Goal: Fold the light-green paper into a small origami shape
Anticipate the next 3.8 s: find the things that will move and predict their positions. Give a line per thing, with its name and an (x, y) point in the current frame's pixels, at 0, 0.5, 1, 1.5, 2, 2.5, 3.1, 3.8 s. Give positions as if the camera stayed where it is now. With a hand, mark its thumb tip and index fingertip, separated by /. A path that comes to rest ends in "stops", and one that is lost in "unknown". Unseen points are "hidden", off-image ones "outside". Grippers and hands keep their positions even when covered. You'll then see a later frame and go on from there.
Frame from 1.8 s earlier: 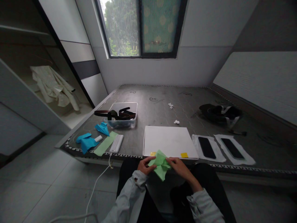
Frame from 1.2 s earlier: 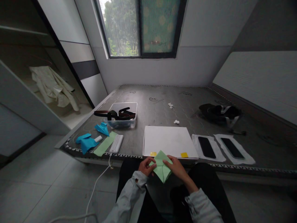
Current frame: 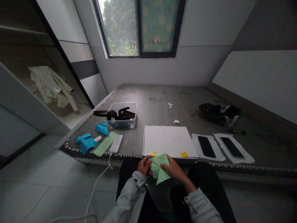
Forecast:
light-green origami paper: (160, 168) (156, 163) (156, 162) (159, 165) (154, 161) stops
left hand: (152, 160)/(154, 158) (151, 157)/(148, 161) (150, 157)/(147, 161) (155, 162)/(153, 163) (154, 162)/(149, 154) stops
right hand: (161, 164)/(160, 157) (161, 160)/(160, 156) (162, 162)/(161, 158) (161, 160)/(162, 161) (161, 165)/(156, 155) (161, 158)/(158, 151) (160, 157)/(159, 156) (164, 154)/(161, 154)

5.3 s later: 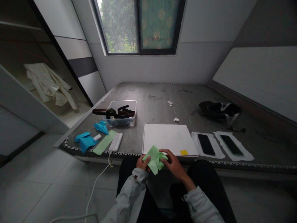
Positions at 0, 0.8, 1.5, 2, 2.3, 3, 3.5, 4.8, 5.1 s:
light-green origami paper: (155, 159) (157, 162) (157, 163) (159, 164) (156, 164) (153, 180) (159, 168) (159, 161) (158, 161)
left hand: (151, 155)/(151, 158) (154, 159)/(154, 160) (153, 158)/(151, 156) (152, 157)/(152, 156) (151, 156)/(150, 153) (158, 166)/(156, 163) (154, 160)/(155, 159) (157, 173)/(157, 156) (157, 169)/(155, 161)
right hand: (161, 159)/(160, 152) (161, 158)/(162, 159) (161, 159)/(161, 155) (164, 153)/(160, 151) (160, 161)/(158, 159) (153, 167)/(153, 165) (162, 156)/(162, 154) (165, 156)/(164, 152) (164, 157)/(164, 153)

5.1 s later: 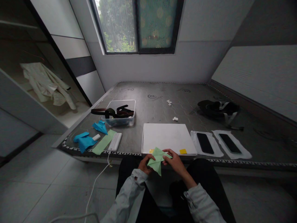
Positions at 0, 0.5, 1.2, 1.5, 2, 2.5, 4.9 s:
light-green origami paper: (157, 160) (155, 154) (162, 147) (163, 146) (161, 149) (159, 146) (159, 156)
left hand: (157, 168)/(154, 160) (151, 155)/(146, 158) (162, 146)/(161, 148) (163, 148)/(163, 150) (161, 149)/(161, 146) (160, 150)/(159, 147) (154, 158)/(155, 153)
right hand: (164, 156)/(163, 152) (162, 157)/(161, 149) (166, 149)/(165, 144) (165, 153)/(162, 144) (164, 152)/(161, 145) (161, 154)/(159, 148) (163, 158)/(159, 150)

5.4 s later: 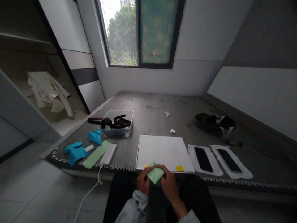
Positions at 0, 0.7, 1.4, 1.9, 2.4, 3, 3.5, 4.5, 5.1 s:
light-green origami paper: (155, 174) (151, 172) (148, 177) (150, 179) (146, 175) (153, 177) (154, 178) (156, 175) (158, 178)
left hand: (150, 175)/(154, 168) (148, 174)/(149, 163) (152, 176)/(151, 171) (154, 176)/(156, 176) (151, 176)/(153, 177) (148, 175)/(151, 167) (149, 177)/(153, 169) (153, 174)/(154, 168) (154, 175)/(156, 171)
right hand: (162, 177)/(155, 167) (157, 177)/(154, 161) (155, 174)/(153, 162) (160, 167)/(160, 164) (150, 182)/(147, 168) (161, 180)/(153, 166) (160, 177)/(154, 171) (160, 179)/(157, 172) (160, 170)/(158, 175)

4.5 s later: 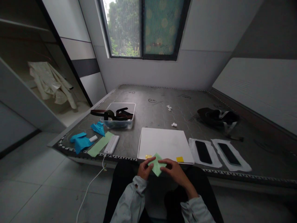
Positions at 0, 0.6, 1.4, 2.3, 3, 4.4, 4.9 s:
light-green origami paper: (157, 165) (159, 168) (155, 179) (156, 166) (159, 162) (158, 166) (155, 162)
left hand: (154, 164)/(155, 158) (155, 165)/(157, 161) (160, 169)/(160, 166) (153, 161)/(152, 159) (157, 163)/(156, 160) (157, 164)/(156, 161) unknown
right hand: (161, 168)/(158, 161) (161, 160)/(159, 164) (157, 168)/(156, 167) (164, 165)/(160, 164) (162, 160)/(161, 159) (160, 159)/(160, 160) (154, 168)/(155, 158)

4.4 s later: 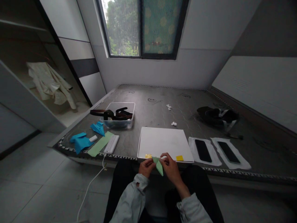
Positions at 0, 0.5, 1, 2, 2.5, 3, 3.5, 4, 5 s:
light-green origami paper: (158, 165) (155, 161) (156, 159) (154, 162) (156, 166) (155, 164) (156, 164) stops
right hand: (160, 158)/(160, 159) (154, 167)/(155, 157) (155, 166)/(154, 156) (155, 166)/(154, 158) (160, 170)/(154, 157) (160, 164)/(155, 161) (158, 162)/(159, 161) (160, 170)/(158, 162) (159, 160)/(160, 158)

